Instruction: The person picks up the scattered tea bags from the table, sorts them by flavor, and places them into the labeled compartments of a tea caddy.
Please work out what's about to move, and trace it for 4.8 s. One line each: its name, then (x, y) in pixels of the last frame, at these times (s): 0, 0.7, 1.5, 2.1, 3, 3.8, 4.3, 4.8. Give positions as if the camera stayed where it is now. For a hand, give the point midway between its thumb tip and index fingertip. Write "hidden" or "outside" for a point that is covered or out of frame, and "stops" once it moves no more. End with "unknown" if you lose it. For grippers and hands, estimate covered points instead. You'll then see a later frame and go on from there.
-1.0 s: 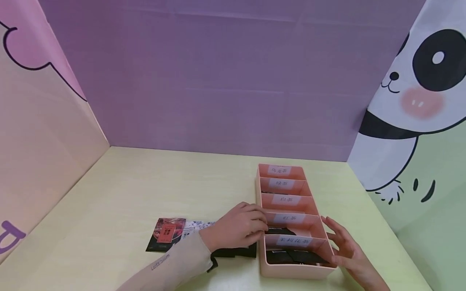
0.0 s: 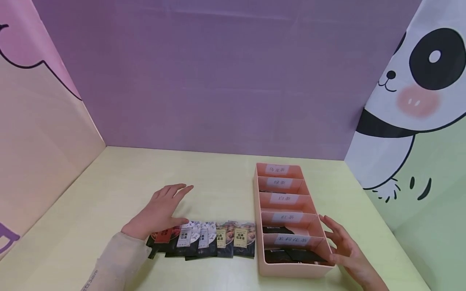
red and black tea bag: (164, 238) (164, 235) (159, 237) (177, 235) (259, 212) (302, 222) (303, 233) (302, 232)
left hand: (186, 202) (168, 225) (162, 220) (178, 214) (246, 202) (286, 217) (287, 233) (284, 235)

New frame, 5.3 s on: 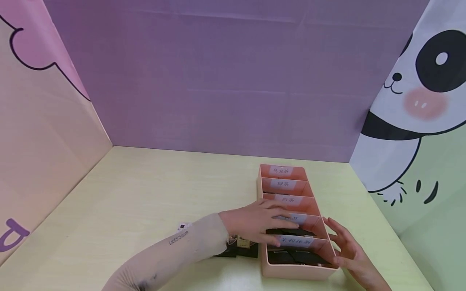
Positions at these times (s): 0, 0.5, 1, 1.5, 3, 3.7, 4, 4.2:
white and black tea bag: (184, 226) (184, 226) (184, 226) (189, 240) (195, 214) (224, 194) (244, 192) (254, 191)
left hand: (280, 232) (238, 200) (203, 205) (184, 232) (184, 202) (208, 183) (228, 181) (239, 180)

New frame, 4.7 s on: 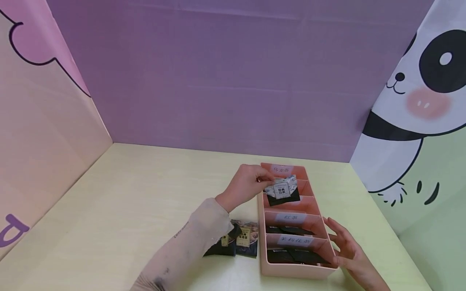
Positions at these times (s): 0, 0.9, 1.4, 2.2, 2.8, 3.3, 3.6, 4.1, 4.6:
white and black tea bag: (282, 191) (280, 210) stops
white and black tea bag: (213, 251) (213, 251) (213, 251) (213, 251) (206, 237) (206, 232) (210, 231) (232, 210) (259, 192)
left hand: (267, 182) (268, 211) (262, 213) (216, 214) (206, 226) (204, 223) (207, 217) (227, 197) (252, 182)

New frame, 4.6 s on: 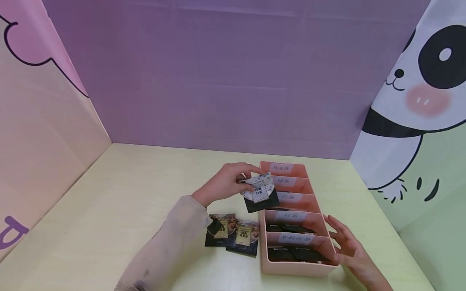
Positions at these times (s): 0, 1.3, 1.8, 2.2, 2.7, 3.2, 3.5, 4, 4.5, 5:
white and black tea bag: (259, 192) (297, 210) (301, 211) (295, 209) stops
dark tea bag with yellow label: (221, 230) (221, 230) (221, 230) (221, 230) (221, 230) (221, 232) (222, 230) (222, 224) (223, 219) (226, 199)
left hand: (252, 181) (291, 207) (288, 212) (280, 200) (242, 199) (217, 219) (216, 228) (213, 217) (210, 206) (210, 189)

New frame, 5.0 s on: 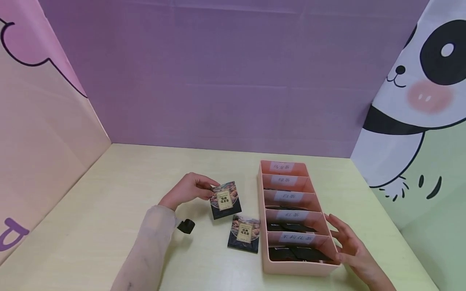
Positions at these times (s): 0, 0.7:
dark tea bag with yellow label: (225, 200) (259, 164)
left hand: (210, 188) (245, 157)

